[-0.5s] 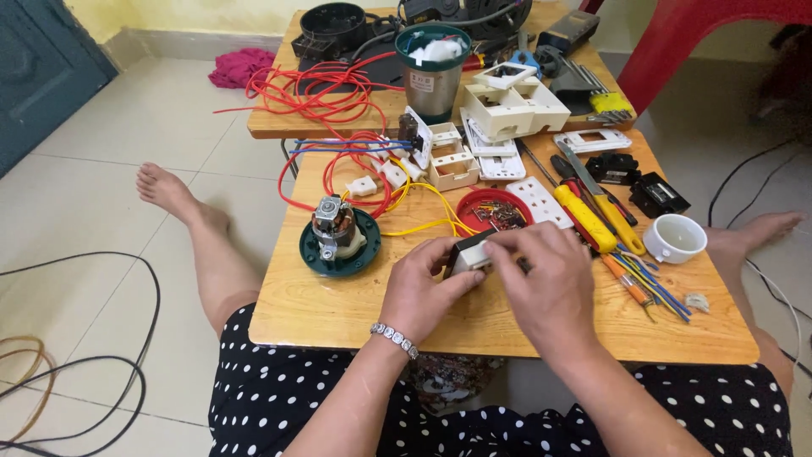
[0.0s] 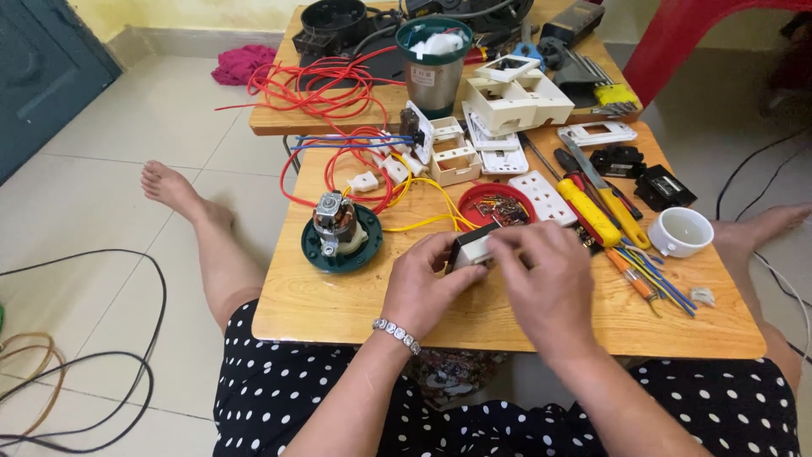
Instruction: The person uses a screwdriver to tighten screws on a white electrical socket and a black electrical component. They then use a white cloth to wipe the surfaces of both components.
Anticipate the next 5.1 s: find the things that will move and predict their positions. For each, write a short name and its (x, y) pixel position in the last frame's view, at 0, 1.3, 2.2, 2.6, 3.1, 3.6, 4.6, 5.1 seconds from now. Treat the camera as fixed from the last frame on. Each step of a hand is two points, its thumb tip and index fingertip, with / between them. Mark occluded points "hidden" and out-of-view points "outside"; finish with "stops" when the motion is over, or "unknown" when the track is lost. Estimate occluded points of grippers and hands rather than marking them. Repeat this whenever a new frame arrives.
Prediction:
white electrical socket with black back: (475, 248) (480, 249) (480, 247) (478, 254) (476, 262) (482, 278) (484, 282) (474, 278)
small white cloth wad: hidden hidden hidden hidden (527, 228) (499, 245) (509, 268) (480, 258)
left hand: (481, 277)/(470, 242) (484, 279)/(468, 243) (479, 277)/(469, 243) (474, 267)/(472, 243) (463, 254)/(429, 211) (482, 275)/(448, 221) (490, 302)/(465, 242) (488, 307)/(459, 256)
right hand: (493, 246)/(495, 241) (507, 234)/(497, 234) (501, 223)/(503, 220) (460, 251)/(459, 243) (529, 228)/(529, 226) (506, 248)/(502, 238) (517, 274)/(514, 265) (488, 275)/(481, 261)

